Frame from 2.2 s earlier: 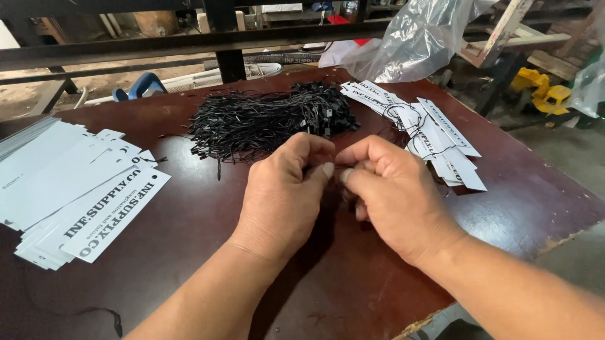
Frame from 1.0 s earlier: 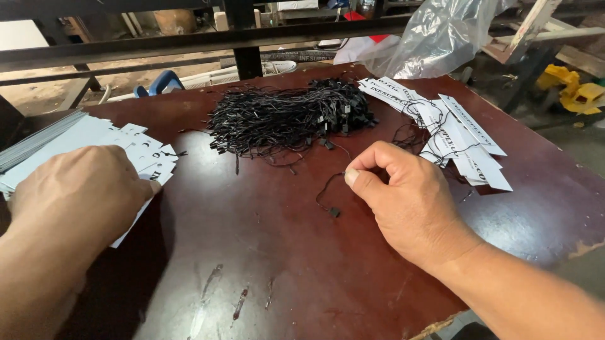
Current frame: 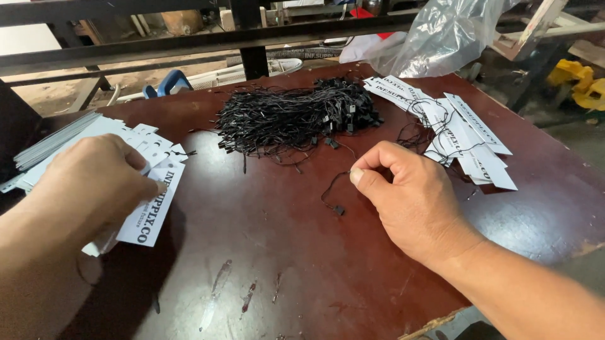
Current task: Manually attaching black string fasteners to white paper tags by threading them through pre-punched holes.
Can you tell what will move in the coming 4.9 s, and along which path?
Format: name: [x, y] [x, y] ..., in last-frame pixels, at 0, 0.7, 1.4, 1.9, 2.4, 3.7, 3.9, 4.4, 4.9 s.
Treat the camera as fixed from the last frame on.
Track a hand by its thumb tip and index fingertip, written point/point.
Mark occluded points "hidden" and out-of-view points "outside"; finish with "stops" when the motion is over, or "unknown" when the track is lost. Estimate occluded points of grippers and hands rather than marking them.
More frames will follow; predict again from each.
white printed paper tag: [153, 205] [236, 157] [332, 178] [346, 186] [350, 198] [394, 207] [398, 203] [376, 195] [400, 168]
black string fastener: [331, 184] [331, 181] [380, 167] hidden hidden [340, 149] [348, 173] [316, 146] [386, 137]
left hand: [148, 193]/[145, 187] [236, 149]/[231, 137] [320, 178]/[339, 150] [341, 184]/[362, 159] [351, 197]/[369, 160] [344, 168]/[346, 182] [338, 165]/[338, 183] [255, 145]/[271, 141] [268, 131]/[261, 145]
right hand: [359, 174]/[359, 186] [367, 164]/[363, 174] [402, 132]/[405, 135] [368, 155]/[366, 164] [367, 155]/[368, 169] [361, 168]/[348, 177] [380, 142]/[346, 179] [371, 163]/[363, 173] [402, 137]/[400, 144]

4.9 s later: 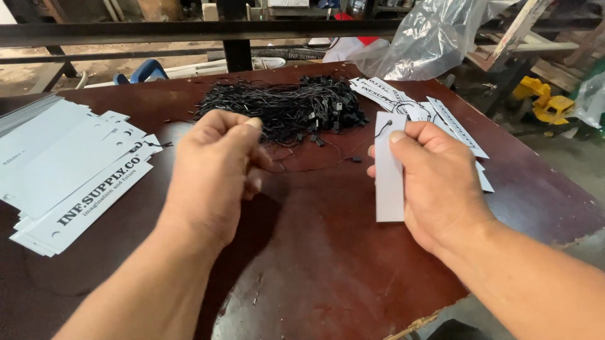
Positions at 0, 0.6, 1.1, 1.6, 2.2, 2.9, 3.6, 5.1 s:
white printed paper tag: [389, 167] [463, 130] stops
white printed paper tag: hidden hidden hidden hidden [93, 147] [275, 138] [332, 161] [333, 148]
black string fastener: [378, 134] [435, 122] [435, 122] [435, 122] [435, 122] [435, 122] hidden hidden
black string fastener: [338, 150] [338, 150] [338, 150] [338, 150] [338, 150] [338, 150] [356, 147] [355, 164]
left hand: [256, 123]/[247, 137] [266, 147]/[274, 150] [268, 143]/[273, 149] [116, 152]/[81, 142] [98, 155]/[72, 149] [266, 156]/[279, 123] [345, 158]/[357, 147] [344, 163]/[364, 161]
right hand: [392, 135]/[390, 143] [473, 86]/[494, 62] [351, 178]/[333, 162] [351, 180]/[334, 173] [350, 180]/[335, 175] [378, 165]/[367, 150] [369, 143]/[382, 162] [360, 142]/[361, 104]

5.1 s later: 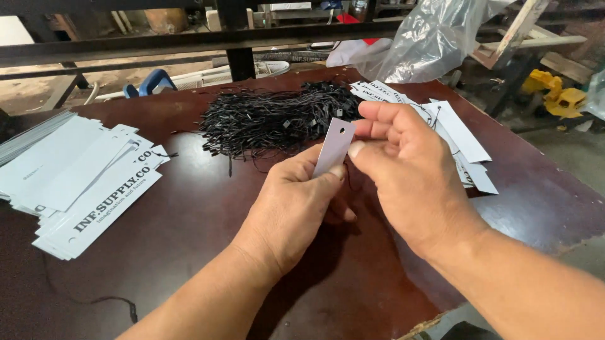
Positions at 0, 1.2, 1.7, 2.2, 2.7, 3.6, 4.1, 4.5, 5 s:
white printed paper tag: [331, 156] [321, 153] [310, 152] [313, 154] [320, 157] [347, 156] [358, 168] [325, 209] [328, 225]
black string fastener: [348, 174] [352, 170] [336, 173] [336, 180] [335, 180] [360, 152] hidden hidden hidden
left hand: [341, 170]/[362, 167] [336, 174]/[344, 169] [326, 176]/[328, 150] [319, 177]/[320, 165] [323, 179]/[331, 159] [342, 173]/[353, 141] [357, 186]/[369, 153] [340, 172]/[341, 175] [324, 168]/[323, 182]
right hand: [357, 150]/[358, 112] [361, 159]/[360, 156] [342, 183]/[331, 169] [340, 190]/[338, 184] [340, 191]/[342, 195] [366, 160]/[364, 171] [373, 161]/[358, 169] [348, 171]/[342, 181] [340, 184]/[332, 189]

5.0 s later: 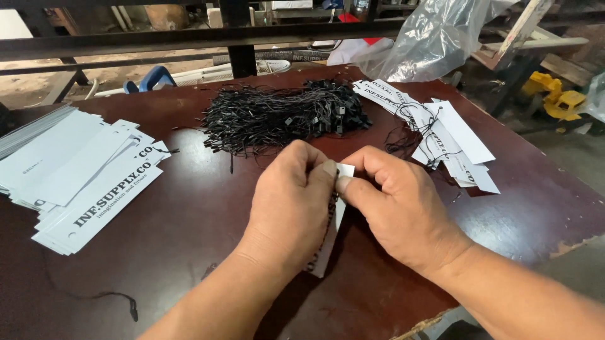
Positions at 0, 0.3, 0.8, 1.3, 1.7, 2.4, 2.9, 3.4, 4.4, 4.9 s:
white printed paper tag: [330, 222] [348, 184] [361, 174] [472, 124] [465, 130] [455, 140] stops
black string fastener: hidden [329, 140] [326, 149] [434, 117] hidden hidden hidden hidden hidden hidden
black string fastener: hidden hidden hidden hidden hidden hidden [316, 159] [316, 159] [327, 165] [331, 168]
left hand: [327, 165]/[325, 179] [257, 132]/[246, 140] [229, 128]/[217, 128] [306, 171]/[307, 176] [293, 159]/[295, 164] [269, 152]/[279, 155] [272, 153]/[278, 146] [292, 162]/[294, 151] [313, 170]/[315, 165] [309, 155]/[304, 164]
right hand: [343, 181]/[335, 186] [377, 156]/[383, 178] [393, 153]/[401, 169] [474, 91]/[470, 85] [392, 133]/[383, 105] [323, 169]/[317, 145] [331, 169]/[336, 152] [329, 169]/[334, 163] [335, 170]/[346, 168] [381, 155]/[371, 145]

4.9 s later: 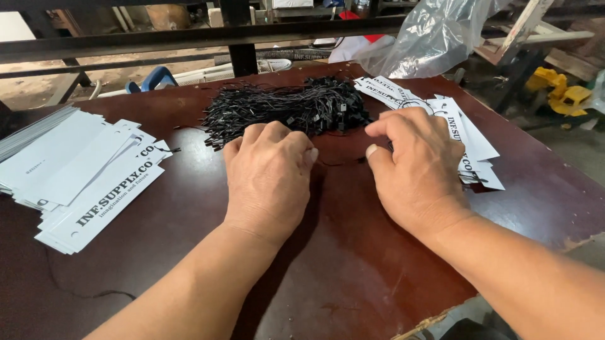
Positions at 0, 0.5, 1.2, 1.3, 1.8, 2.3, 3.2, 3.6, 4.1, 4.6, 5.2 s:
white printed paper tag: hidden hidden hidden hidden [79, 162] [79, 162] [79, 162] [79, 162] [91, 157] [100, 153] [218, 145]
black string fastener: [331, 164] [336, 167] [339, 140] [338, 136] [337, 136] [332, 153] [336, 167] [336, 169] [336, 166] [339, 162] [337, 159]
left hand: [309, 151]/[304, 161] [324, 156]/[318, 159] [299, 143]/[299, 150] [290, 133]/[288, 145] [289, 126]/[293, 135] [278, 145]/[285, 136] [331, 155]/[324, 113] [330, 157]/[328, 122] [162, 154]/[136, 128] [101, 154]/[80, 155] [207, 144]/[200, 141]
right hand: [381, 151]/[371, 140] [356, 154]/[359, 163] [378, 143]/[373, 150] [380, 142]/[377, 147] [386, 138]/[383, 148] [383, 140]/[380, 153] [340, 175]/[328, 175] [337, 173]/[339, 182] [346, 168]/[344, 178] [348, 167]/[350, 178] [358, 156]/[354, 168]

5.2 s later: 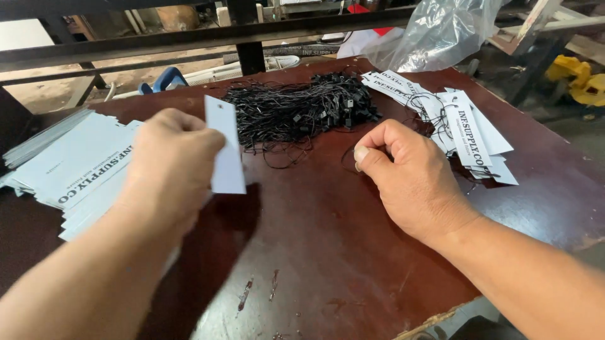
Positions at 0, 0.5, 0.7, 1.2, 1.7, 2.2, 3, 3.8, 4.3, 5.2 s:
white printed paper tag: [225, 145] [328, 151] [332, 154] [348, 158] [349, 197] [370, 201] [382, 166] [435, 142] [461, 130] [471, 139]
black string fastener: [344, 157] [354, 149] [358, 145] [363, 144] hidden hidden [320, 128] [373, 148] [418, 151] hidden
left hand: [216, 144]/[209, 141] [326, 169]/[340, 139] [322, 175]/[347, 138] [353, 165]/[369, 152] [338, 146]/[349, 170] [335, 158]/[333, 174] [256, 136]/[250, 142] [329, 168]/[322, 173] [322, 165]/[326, 170] [272, 141]/[269, 143]
right hand: [365, 153]/[362, 165] [377, 140]/[374, 149] [374, 145]/[370, 153] [370, 145]/[365, 153] [352, 153]/[356, 162] [360, 160]/[341, 178] [386, 135]/[374, 148] [432, 124]/[451, 83] [466, 129]/[475, 100] [380, 133]/[364, 126]

